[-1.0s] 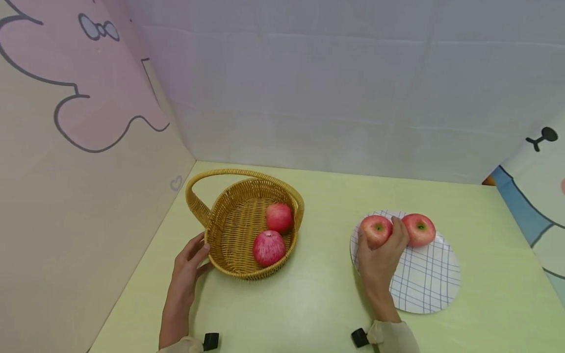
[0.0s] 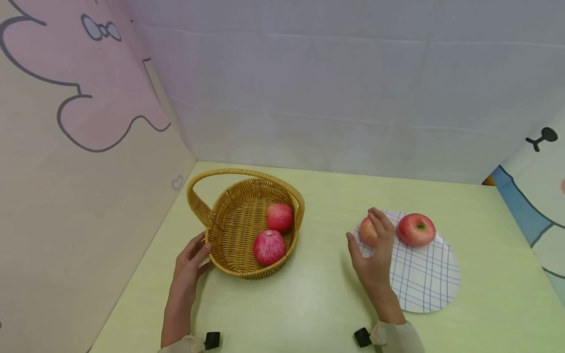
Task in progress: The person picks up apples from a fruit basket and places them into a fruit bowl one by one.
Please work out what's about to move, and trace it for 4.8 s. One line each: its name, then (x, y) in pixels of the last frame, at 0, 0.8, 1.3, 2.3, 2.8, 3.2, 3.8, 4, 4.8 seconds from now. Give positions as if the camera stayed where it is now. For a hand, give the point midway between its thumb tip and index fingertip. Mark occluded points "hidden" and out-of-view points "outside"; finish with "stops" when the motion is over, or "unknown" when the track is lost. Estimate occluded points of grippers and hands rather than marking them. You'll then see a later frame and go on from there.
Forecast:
right hand: (358, 224) (323, 228) (304, 233) (273, 236) (263, 216) (265, 211) (265, 213) (268, 213) (269, 217)

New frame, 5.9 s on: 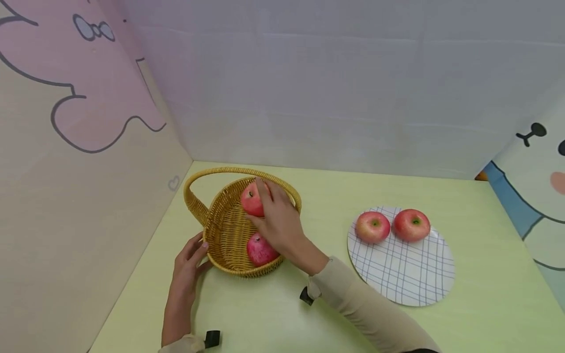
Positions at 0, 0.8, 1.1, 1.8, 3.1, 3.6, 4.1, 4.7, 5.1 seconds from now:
red apple with green stem: (256, 199) (258, 203) (256, 216) (286, 225) (367, 241) (398, 244) (416, 248) (422, 256) (417, 256)
right hand: (250, 197) (254, 205) (253, 219) (282, 229) (368, 243) (396, 243) (416, 247) stops

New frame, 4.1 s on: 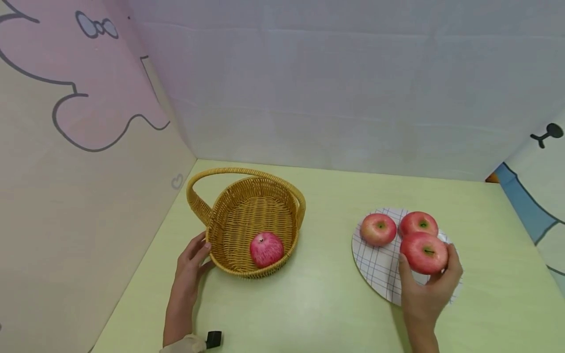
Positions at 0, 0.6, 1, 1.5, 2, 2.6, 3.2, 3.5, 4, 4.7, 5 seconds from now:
right hand: (424, 251) (430, 256) (425, 254) (423, 255) (422, 256) (419, 253) (397, 241) (377, 238) (333, 242) (285, 243) (269, 251)

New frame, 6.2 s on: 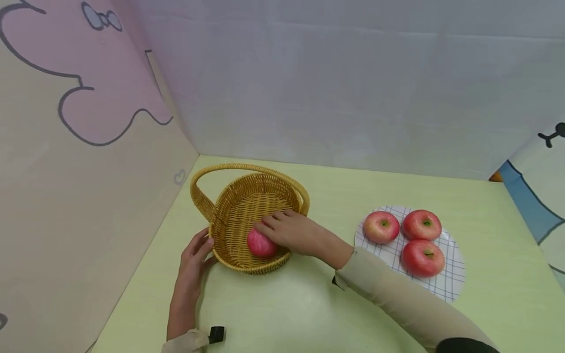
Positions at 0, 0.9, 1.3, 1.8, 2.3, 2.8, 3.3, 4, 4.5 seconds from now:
dark pink streaked apple: (263, 241) (266, 231) (262, 233) (257, 232) (254, 229) (266, 230) (287, 239) (328, 233) (365, 237)
right hand: (263, 232) (267, 232) (262, 232) (256, 235) (250, 232) (262, 230) (282, 238) (325, 233) (363, 237)

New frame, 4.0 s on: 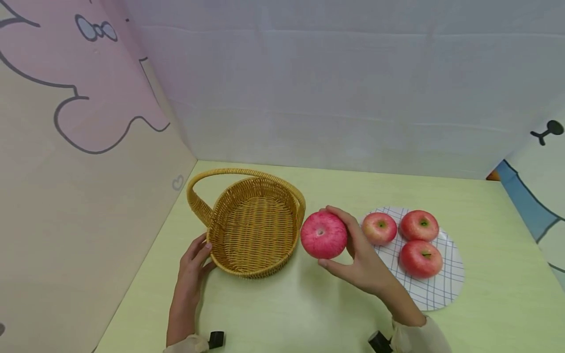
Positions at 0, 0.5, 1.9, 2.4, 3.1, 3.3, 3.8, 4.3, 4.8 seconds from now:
dark pink streaked apple: (324, 235) (362, 238) (428, 258) (432, 263) (391, 266) stops
right hand: (321, 235) (359, 239) (425, 259) (430, 263) (391, 269) stops

